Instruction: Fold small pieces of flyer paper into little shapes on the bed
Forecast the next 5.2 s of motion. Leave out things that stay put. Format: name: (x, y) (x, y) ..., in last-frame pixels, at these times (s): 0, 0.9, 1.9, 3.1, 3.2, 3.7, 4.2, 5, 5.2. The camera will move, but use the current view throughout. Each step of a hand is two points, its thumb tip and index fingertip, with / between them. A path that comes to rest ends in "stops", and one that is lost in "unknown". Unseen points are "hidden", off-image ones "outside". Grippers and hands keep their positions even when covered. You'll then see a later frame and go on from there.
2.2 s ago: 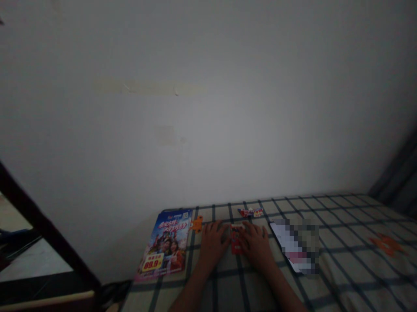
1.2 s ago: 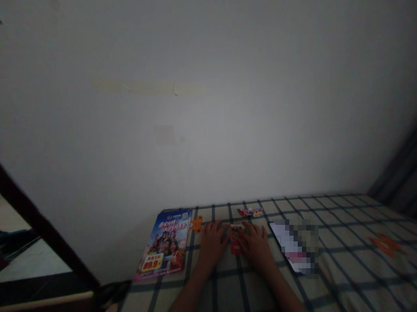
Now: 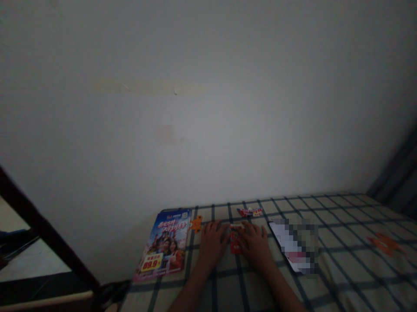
right hand: (241, 239)/(236, 228) (241, 239)/(236, 229) (241, 239)/(236, 229) (248, 231)/(243, 230) (247, 232)/(244, 231) (247, 233)/(244, 232) (247, 234)/(244, 232) (251, 244)/(243, 232) (252, 249)/(243, 232)

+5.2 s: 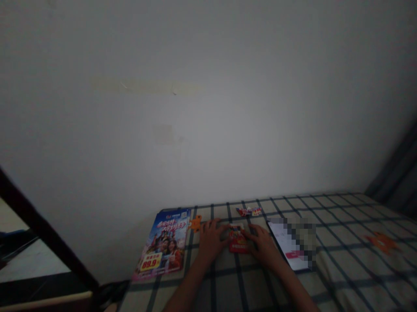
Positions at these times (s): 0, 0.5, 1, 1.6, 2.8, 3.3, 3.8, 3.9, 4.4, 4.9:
right hand: (251, 248)/(242, 231) (248, 251)/(244, 232) (248, 235)/(244, 231) (245, 231)/(244, 230) (246, 226)/(245, 224) (249, 225)/(248, 224) (249, 228)/(247, 228) (248, 229)/(246, 230) (247, 228)/(245, 228) (246, 235)/(244, 228)

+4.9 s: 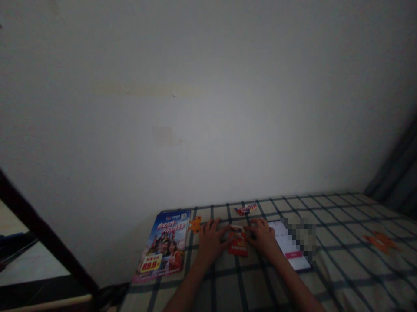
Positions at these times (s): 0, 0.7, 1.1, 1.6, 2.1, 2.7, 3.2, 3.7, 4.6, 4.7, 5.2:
left hand: (232, 238)/(230, 227) (232, 239)/(230, 227) (232, 238)/(230, 227) (233, 239)/(230, 227) (233, 239)/(230, 227) (232, 237)/(230, 227) (233, 237)/(237, 228) stops
right hand: (246, 236)/(244, 229) (247, 254)/(244, 230) (248, 257)/(245, 230) (248, 236)/(246, 236) (247, 230)/(245, 230) (247, 229)/(244, 224) (247, 228)/(244, 225) (245, 228)/(243, 224) (251, 248)/(245, 234) (250, 249)/(246, 235) (249, 246)/(247, 239)

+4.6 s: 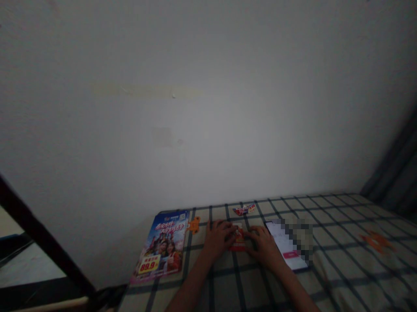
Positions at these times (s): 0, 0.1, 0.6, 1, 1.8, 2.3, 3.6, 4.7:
left hand: (235, 237)/(238, 229) (235, 237)/(238, 229) (236, 239)/(237, 228) (238, 244)/(237, 229) stops
right hand: (249, 248)/(243, 234) (248, 250)/(244, 236) (248, 246)/(245, 239) (248, 244)/(245, 242) (244, 229)/(243, 230) (243, 222)/(241, 223) (245, 232)/(245, 233) (249, 246)/(247, 247)

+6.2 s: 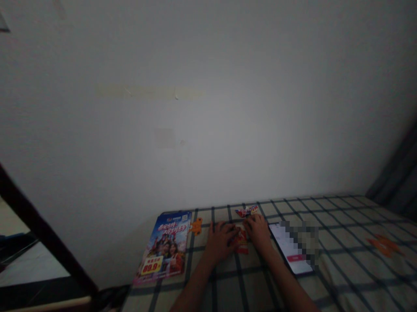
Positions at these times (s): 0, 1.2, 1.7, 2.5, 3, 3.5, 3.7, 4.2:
right hand: (246, 223)/(244, 223) (248, 243)/(246, 243) (249, 237)/(247, 238) (252, 231)/(250, 231) (248, 238)/(247, 240) (247, 245)/(244, 244) (247, 245)/(244, 245) (249, 238)/(247, 239)

